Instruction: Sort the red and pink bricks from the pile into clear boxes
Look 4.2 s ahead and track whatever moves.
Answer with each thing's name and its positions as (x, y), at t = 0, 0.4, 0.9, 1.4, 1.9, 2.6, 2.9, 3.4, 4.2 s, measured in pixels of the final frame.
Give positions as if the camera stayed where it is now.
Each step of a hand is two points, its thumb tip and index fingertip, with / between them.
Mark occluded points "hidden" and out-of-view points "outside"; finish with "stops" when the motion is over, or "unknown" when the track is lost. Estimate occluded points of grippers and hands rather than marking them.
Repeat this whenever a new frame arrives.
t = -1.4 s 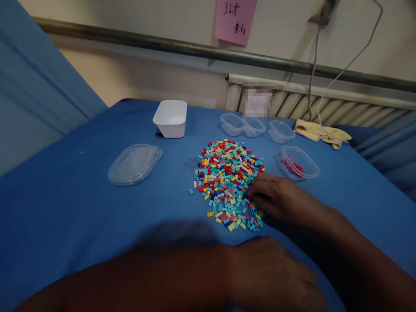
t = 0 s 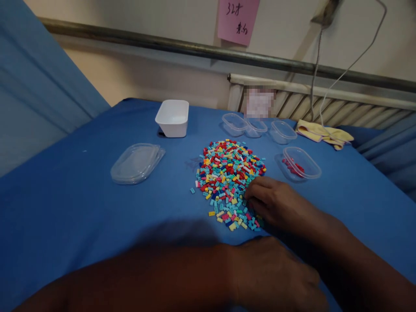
left hand: outside/(305, 311) outside outside/(298, 307) outside/(303, 310) stops
right hand: (252, 202)/(248, 206) (258, 195)/(252, 198) (307, 159)/(303, 156) (268, 190)/(262, 190) (270, 195)/(266, 192) (269, 184)/(266, 183) (260, 186)/(257, 184) (262, 183)/(260, 181) (290, 160)/(286, 159)

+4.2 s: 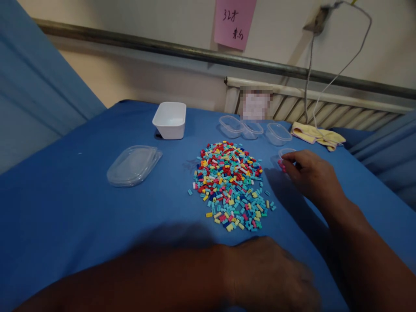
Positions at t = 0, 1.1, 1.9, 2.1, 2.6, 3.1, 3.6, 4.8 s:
left hand: outside/(302, 308) outside/(292, 301) (293, 302)/(282, 290) (297, 292)/(275, 281) (290, 292)/(268, 280) unknown
right hand: (286, 161)/(282, 160) (244, 206)/(235, 200) (293, 164)/(287, 165) (291, 164)/(286, 164) (294, 156)/(285, 154) (289, 160)/(289, 163) (295, 150)/(288, 148) (296, 158)/(294, 157)

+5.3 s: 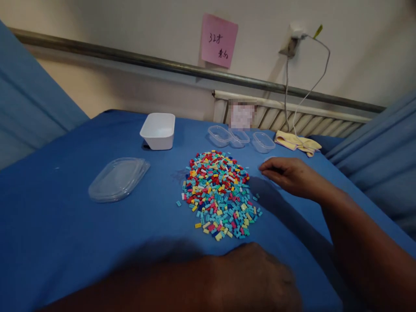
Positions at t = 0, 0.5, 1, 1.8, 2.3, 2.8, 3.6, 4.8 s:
left hand: outside outside outside outside outside outside (212, 214)/(217, 216) (212, 213)/(216, 213)
right hand: (266, 174)/(261, 174) (239, 200)/(234, 202) (237, 198)/(234, 201) (236, 195)/(231, 196) (285, 170)/(285, 169) (224, 220)/(219, 222) (227, 212)/(223, 214) (228, 201)/(227, 202)

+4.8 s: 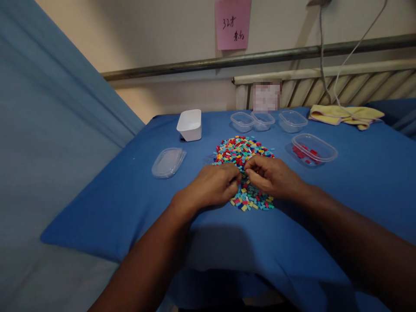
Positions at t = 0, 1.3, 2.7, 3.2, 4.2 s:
left hand: (233, 183)/(238, 185) (224, 172)/(220, 173) (229, 160)/(229, 162) (244, 186)/(244, 165) (248, 206)/(240, 176)
right hand: (247, 173)/(246, 175) (307, 149)/(311, 137) (239, 183)/(233, 163) (245, 196)/(241, 167) (263, 219)/(251, 182)

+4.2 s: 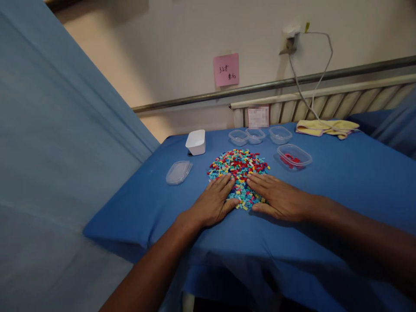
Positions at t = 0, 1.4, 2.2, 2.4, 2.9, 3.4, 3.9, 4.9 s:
left hand: (241, 203)/(236, 181) (213, 187)/(215, 188) (213, 180)/(217, 181) (217, 179)/(220, 181) (218, 178)/(217, 181) (242, 162)/(240, 167) (292, 140)/(288, 142) (225, 181)/(229, 183)
right hand: (252, 213)/(245, 185) (271, 186)/(264, 188) (273, 185)/(272, 187) (273, 185)/(271, 187) (271, 182)/(271, 188) (270, 177)/(273, 187) (271, 174)/(275, 183) (274, 177)/(278, 187)

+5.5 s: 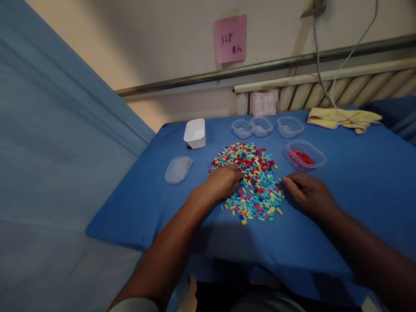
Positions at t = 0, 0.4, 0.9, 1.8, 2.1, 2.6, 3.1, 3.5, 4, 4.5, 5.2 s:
clear plastic box with red bricks: (304, 156) (304, 156) (304, 156) (304, 156) (304, 156) (304, 156) (304, 156) (304, 156) (296, 150) (287, 151) (287, 151)
small red brick: hidden hidden hidden hidden (254, 165) (253, 166) (258, 165) (288, 149) hidden hidden hidden
left hand: (238, 180)/(239, 182) (235, 180)/(237, 184) (230, 184)/(234, 188) (242, 170)/(237, 170) (257, 167)/(254, 167) (255, 168)/(263, 166) (258, 168)/(260, 171) (257, 175)/(257, 177) (255, 213)/(257, 208) (253, 213)/(254, 216) (246, 167)/(243, 170)
right hand: (283, 181)/(286, 189) (284, 181)/(286, 189) (284, 181)/(286, 189) (283, 180)/(284, 187) (258, 173)/(254, 166) (257, 171)/(250, 165) (261, 171)/(255, 168) (289, 154)/(284, 152) (290, 157)/(296, 143) (268, 177)/(260, 177) (261, 194)/(257, 197)

